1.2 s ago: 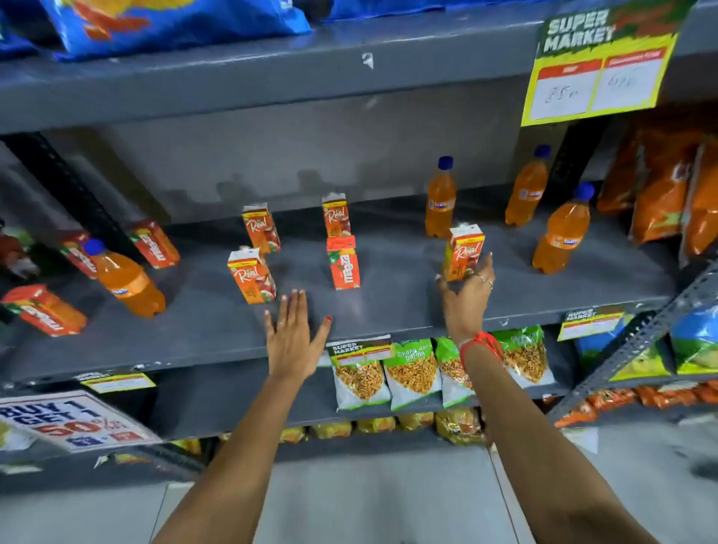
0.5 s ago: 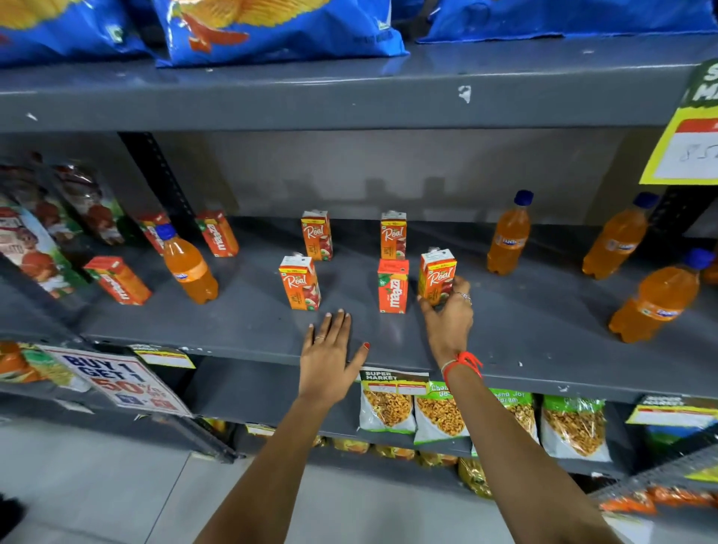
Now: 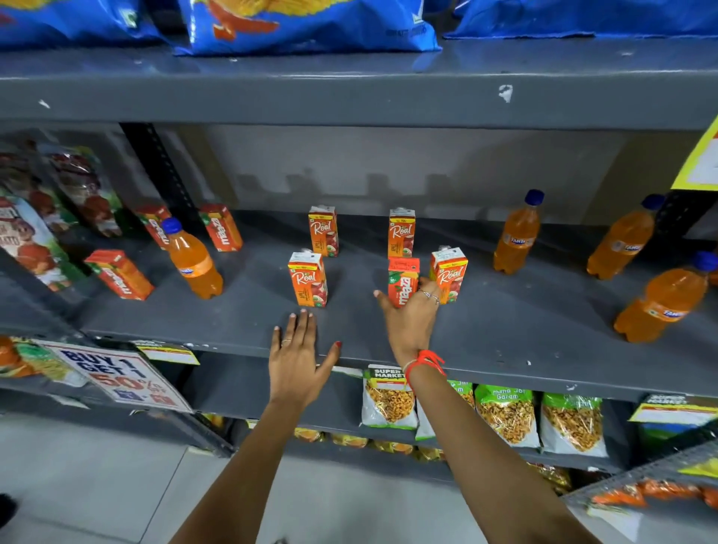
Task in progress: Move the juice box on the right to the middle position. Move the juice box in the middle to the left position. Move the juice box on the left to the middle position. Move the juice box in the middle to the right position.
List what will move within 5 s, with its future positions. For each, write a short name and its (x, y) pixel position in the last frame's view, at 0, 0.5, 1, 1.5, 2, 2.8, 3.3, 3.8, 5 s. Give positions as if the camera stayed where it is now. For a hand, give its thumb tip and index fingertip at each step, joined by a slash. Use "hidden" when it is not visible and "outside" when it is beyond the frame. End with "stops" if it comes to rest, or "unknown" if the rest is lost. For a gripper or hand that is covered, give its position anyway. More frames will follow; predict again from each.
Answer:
orange Real juice box: (448, 275) (448, 275) (448, 275) (448, 275) (448, 275) (448, 275) (448, 275) (446, 273) (404, 286)
red Maaza juice box: (403, 280) (311, 314) (253, 251) stops
orange Fanta bottle: (194, 260) (194, 260) (194, 260) (194, 260) (251, 282) (536, 288) (531, 282) (535, 296) (535, 296)
left hand: (336, 342)/(310, 314) (219, 333)/(201, 310) (212, 336)/(197, 307) (210, 336)/(198, 308) (211, 337)/(195, 308) (379, 352)/(352, 319) (379, 354)/(353, 322) (379, 353)/(354, 318) (277, 343)/(268, 318)
right hand: (377, 290)/(412, 281) (287, 328)/(314, 319) (236, 265)/(264, 254) (171, 277)/(201, 246) (222, 298)/(251, 271) (517, 297)/(554, 285) (515, 301)/(553, 277) (425, 293)/(473, 266) (325, 336)/(330, 314)

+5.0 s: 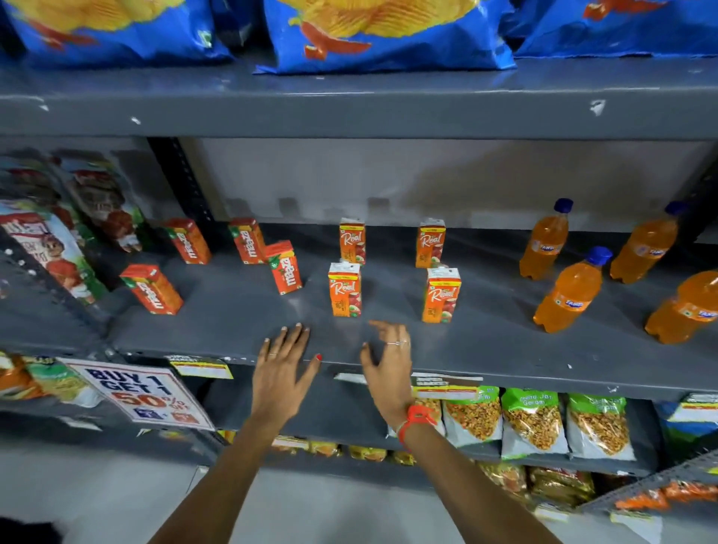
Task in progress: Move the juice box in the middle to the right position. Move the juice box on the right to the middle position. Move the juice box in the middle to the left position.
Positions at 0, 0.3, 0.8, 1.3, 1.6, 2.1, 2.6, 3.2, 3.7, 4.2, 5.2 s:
red Maaza juice box: (284, 267) (284, 267) (282, 269) (236, 284) (229, 283) stops
orange Fanta bottle: (570, 292) (570, 292) (570, 292) (570, 292) (570, 292) (570, 292) (570, 292) (570, 292) (570, 292) (570, 292) (553, 297)
left hand: (320, 354)/(305, 329) (228, 340)/(215, 316) (221, 340)/(212, 317) (191, 282)/(209, 278) (193, 282)/(223, 280) (195, 286)/(228, 283) (184, 307)/(194, 295) (401, 290)/(416, 288) (405, 297)/(424, 294) (407, 297)/(421, 295) (546, 283)/(564, 286)
right hand: (367, 345)/(371, 323) (285, 307)/(292, 271) (276, 284)/(291, 260) (230, 293)/(247, 269) (231, 284)/(235, 278) (234, 285)/(229, 280) (278, 307)/(280, 294) (459, 295)/(442, 291) (463, 299)/(442, 297) (464, 299)/(445, 296) (599, 304)/(574, 294)

